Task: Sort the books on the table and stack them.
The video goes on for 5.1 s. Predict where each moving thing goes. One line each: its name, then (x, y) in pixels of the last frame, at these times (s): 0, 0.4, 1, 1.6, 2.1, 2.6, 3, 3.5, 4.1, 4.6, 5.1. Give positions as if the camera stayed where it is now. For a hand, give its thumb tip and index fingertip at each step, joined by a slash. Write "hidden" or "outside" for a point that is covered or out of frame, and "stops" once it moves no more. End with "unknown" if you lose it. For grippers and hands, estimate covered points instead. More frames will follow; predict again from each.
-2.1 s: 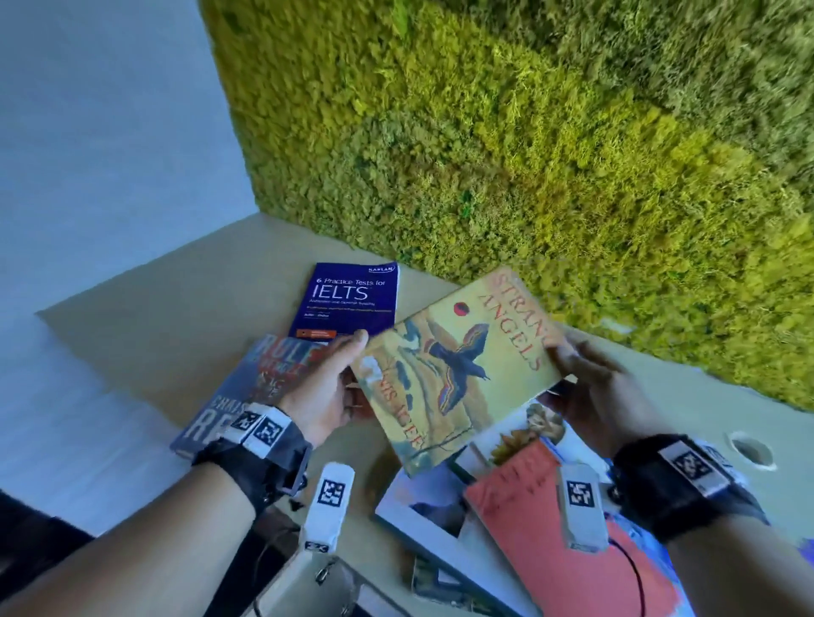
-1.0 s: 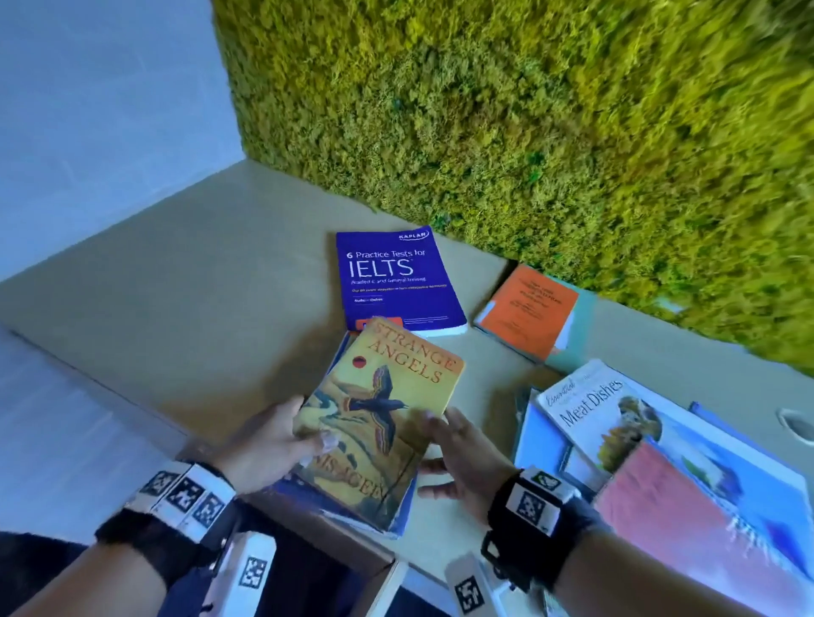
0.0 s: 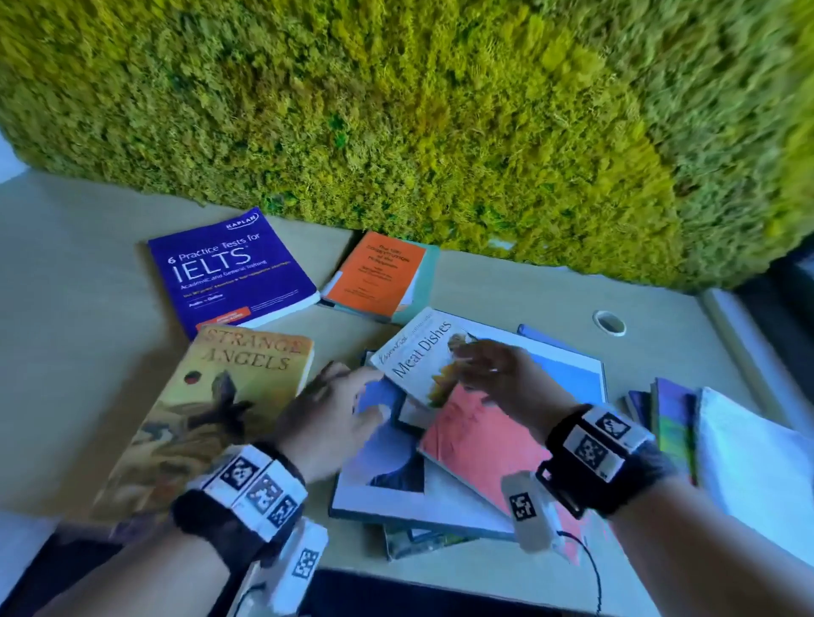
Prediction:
red notebook: (496, 458) (523, 462) (537, 316) (605, 308) stops
blue spiral notebook: (757, 471) (757, 471) (757, 471) (757, 471) (757, 471) (793, 478) (810, 470) (750, 359) (753, 335) (745, 336) (788, 296)
left hand: (386, 407)/(382, 372) (475, 437)/(442, 391) (525, 356)/(522, 338) (562, 317)/(548, 305) (668, 367)/(656, 361) (770, 483)/(743, 457) (760, 471)/(764, 442) (750, 386)/(682, 311) (742, 349)/(743, 310) (695, 336)/(691, 307) (715, 295)/(713, 320)
right hand: (455, 373)/(453, 361) (541, 442)/(542, 412) (605, 346)/(583, 364) (636, 320)/(640, 326) (702, 339)/(690, 342) (797, 494)/(813, 483) outside (754, 370)/(701, 368) (728, 348)/(696, 361) (751, 332)/(746, 344) (806, 308)/(785, 287)

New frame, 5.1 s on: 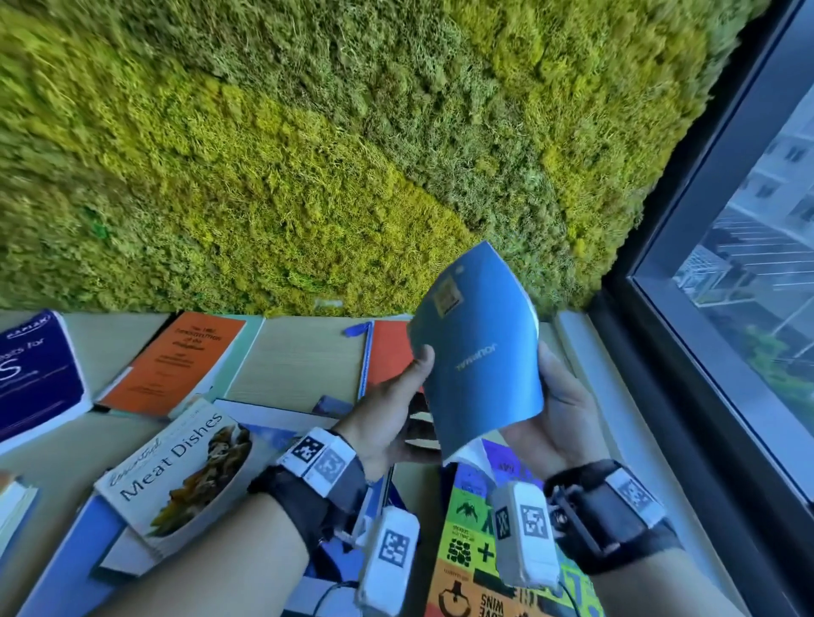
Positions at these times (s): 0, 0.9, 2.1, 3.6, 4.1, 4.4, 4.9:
blue spiral notebook: (477, 350) (449, 350) (409, 353) hidden hidden (422, 345) (422, 345)
rainbow LGBTQ+ History book: (490, 541) (490, 541) (490, 541) outside (286, 559) (212, 501) outside
left hand: (431, 353)/(457, 375) (384, 348)/(424, 334) (412, 371)/(405, 354) (495, 482)/(482, 402) unknown
right hand: (533, 351)/(495, 334) (531, 311)/(471, 329) (467, 369)/(466, 367) (540, 610)/(543, 531) unknown

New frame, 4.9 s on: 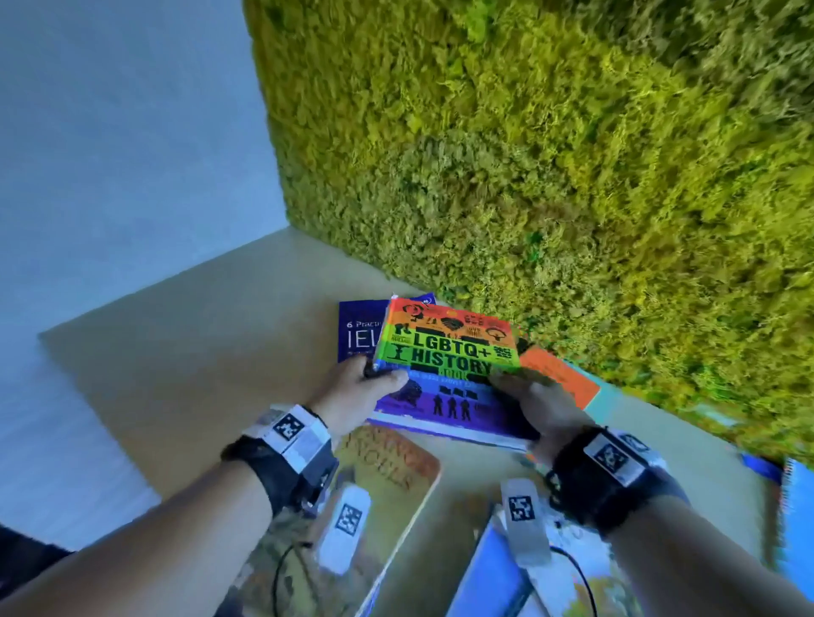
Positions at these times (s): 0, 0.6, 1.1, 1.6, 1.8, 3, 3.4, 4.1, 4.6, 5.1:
yellow Strange Angels book: (356, 515) (356, 515) (332, 524) (371, 468) (386, 368) (338, 436) (337, 429) stops
blue book with red Rules title: (375, 614) (375, 614) (375, 614) (413, 361) (436, 418) (380, 487) (391, 494) stops
rainbow LGBTQ+ History book: (448, 369) (379, 329) (322, 330) (322, 330) (322, 330) (412, 472) (419, 475) stops
purple IELTS 6 Practice Tests book: (366, 331) (366, 331) (366, 331) hidden hidden (369, 550) (427, 516) stops
left hand: (413, 369)/(393, 381) (364, 367)/(351, 377) (338, 442)/(302, 475) (349, 428)/(348, 400) (364, 314)/(361, 335) (323, 428)/(311, 400) outside outside outside outside
right hand: (496, 384)/(488, 385) (422, 376)/(443, 359) (413, 479)/(416, 498) (420, 421)/(419, 419) (431, 336)/(421, 339) (377, 529)/(392, 525) outside outside outside unknown

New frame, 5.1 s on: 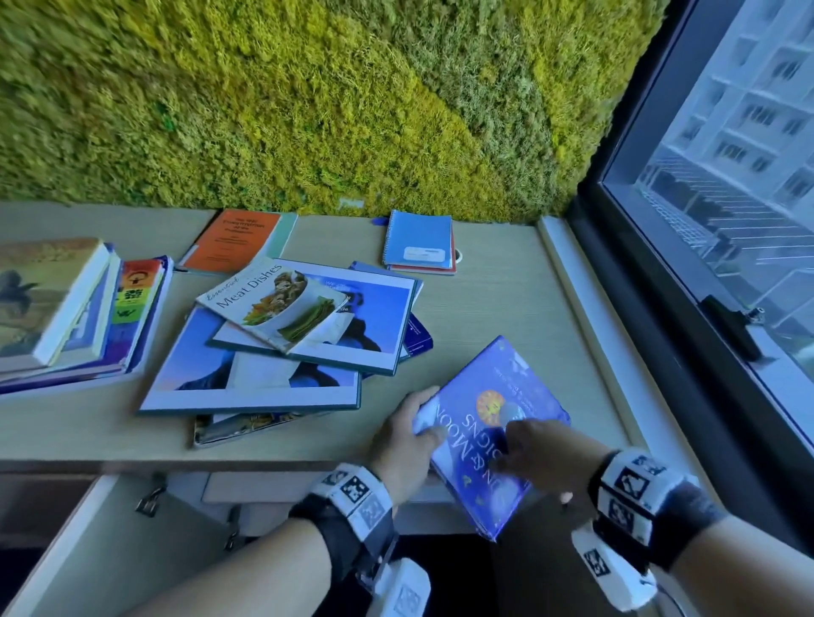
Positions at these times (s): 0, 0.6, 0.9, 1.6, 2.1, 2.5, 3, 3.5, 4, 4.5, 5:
blue Sun & Moon Signs book: (493, 430) (425, 438) (435, 404) (308, 258) (50, 263) (20, 296) (33, 293) (15, 295) stops
Meat Dishes cookbook: (273, 303) (273, 303) (273, 303) (273, 303) (273, 303) (273, 303) (273, 303) (273, 304) (310, 311) (322, 264) (268, 246)
left hand: (453, 422)/(445, 387) (356, 326)/(359, 304) (356, 328)/(364, 319) (266, 272)/(274, 257) outside outside outside (222, 330)/(222, 304) (290, 314)/(287, 312) (272, 277)/(277, 252) (221, 236)/(230, 217)
right hand: (495, 460)/(519, 455) (419, 392)/(439, 382) (438, 347)/(438, 353) (347, 205)/(339, 223) (79, 268)/(90, 260) (29, 288)/(49, 285) (7, 290)/(50, 282) (294, 290)/(305, 272) (337, 319)/(354, 321) (341, 285)/(358, 286) (286, 250)/(289, 241)

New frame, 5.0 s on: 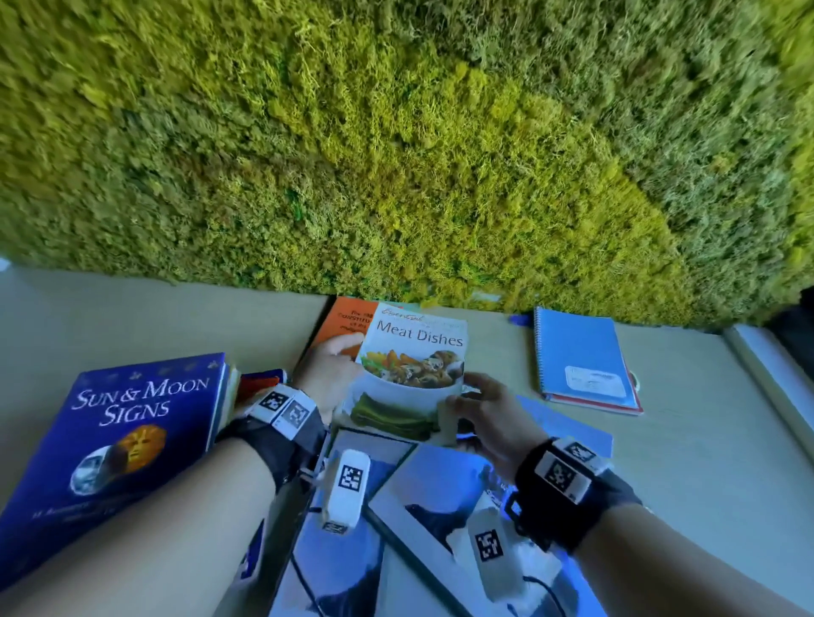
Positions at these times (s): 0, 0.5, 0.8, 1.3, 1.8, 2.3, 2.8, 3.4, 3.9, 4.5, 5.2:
Meat Dishes cookbook: (407, 371) (373, 341) stops
large blue photo-cover book: (458, 534) (458, 534) (458, 534) (524, 542) (764, 597) (797, 616) (797, 616) (797, 616) (797, 616) hidden hidden
large blue photo-cover book: (343, 547) (343, 547) (343, 547) (343, 547) (343, 547) (343, 547) (398, 529) outside outside stops
large blue photo-cover book: hidden hidden hidden hidden (514, 470) (514, 470) (514, 470) (514, 470) (514, 470) (457, 509) (809, 581)
white notebook with cartoon figures: hidden hidden hidden hidden hidden hidden hidden (379, 532) (379, 532) (361, 535) (422, 559)
left hand: (359, 368)/(365, 335) (352, 350)/(342, 346) (410, 389)/(401, 369) (426, 488)/(417, 426) (696, 611)/(691, 615) (550, 570)/(542, 546) (346, 545)/(302, 494) outside/(642, 606) outside outside/(472, 540) outside/(679, 571)
right hand: (446, 399)/(443, 379) (403, 352)/(409, 351) (485, 380)/(482, 375) (613, 515)/(623, 516) outside (649, 592)/(635, 564) outside outside outside (542, 592)/(549, 586) outside

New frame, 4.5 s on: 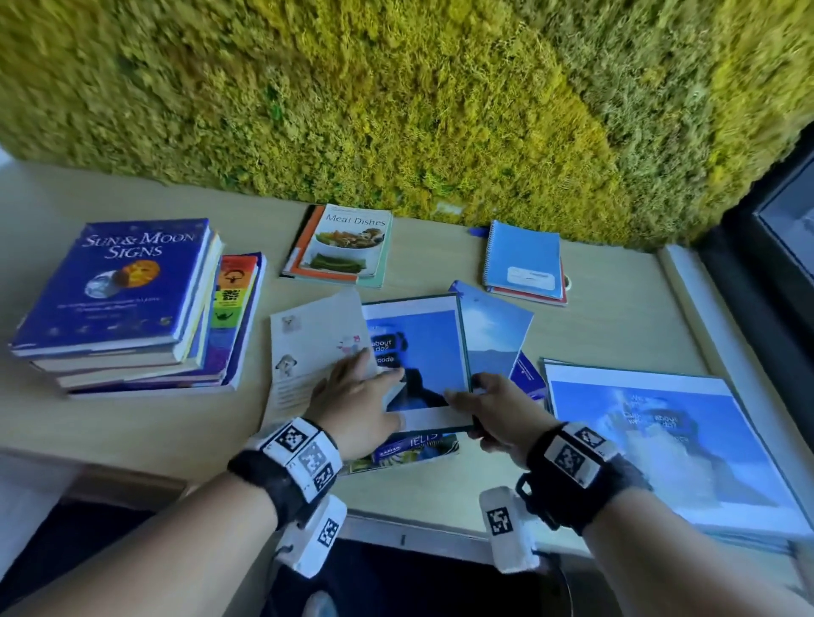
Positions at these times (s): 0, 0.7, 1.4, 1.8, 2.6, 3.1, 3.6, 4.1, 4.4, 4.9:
large blue photo-cover book: (401, 363) (654, 404) (649, 436) (644, 425) stops
white notebook with cartoon figures: (315, 356) (362, 375) (362, 375) (355, 356) (438, 326) (493, 338) (529, 256) (523, 261) stops
notebook with sky and mountain cover: (492, 331) (492, 331) (492, 331) (475, 343) (514, 317) hidden hidden hidden hidden hidden
purple IELTS Prep Plus book: (525, 378) (525, 378) (525, 378) (525, 378) (525, 378) (525, 378) (525, 378) (525, 378) (437, 372) (429, 383)
left hand: (406, 414)/(402, 366) (573, 419)/(556, 390) (610, 479)/(586, 444) (435, 377)/(437, 366) (400, 312)/(408, 298) (462, 324)/(476, 307) (526, 252)/(518, 248) (463, 288)/(444, 273) (407, 353)/(384, 310) (388, 381)/(365, 354)
right hand: (447, 393)/(457, 396) (797, 464)/(811, 471) (697, 498)/(710, 493) (500, 405)/(501, 389) (467, 346)/(473, 341) (519, 340)/(535, 332) (550, 270)/(562, 262) (544, 288)/(545, 281) (483, 405)/(497, 420) (479, 402)/(485, 416)

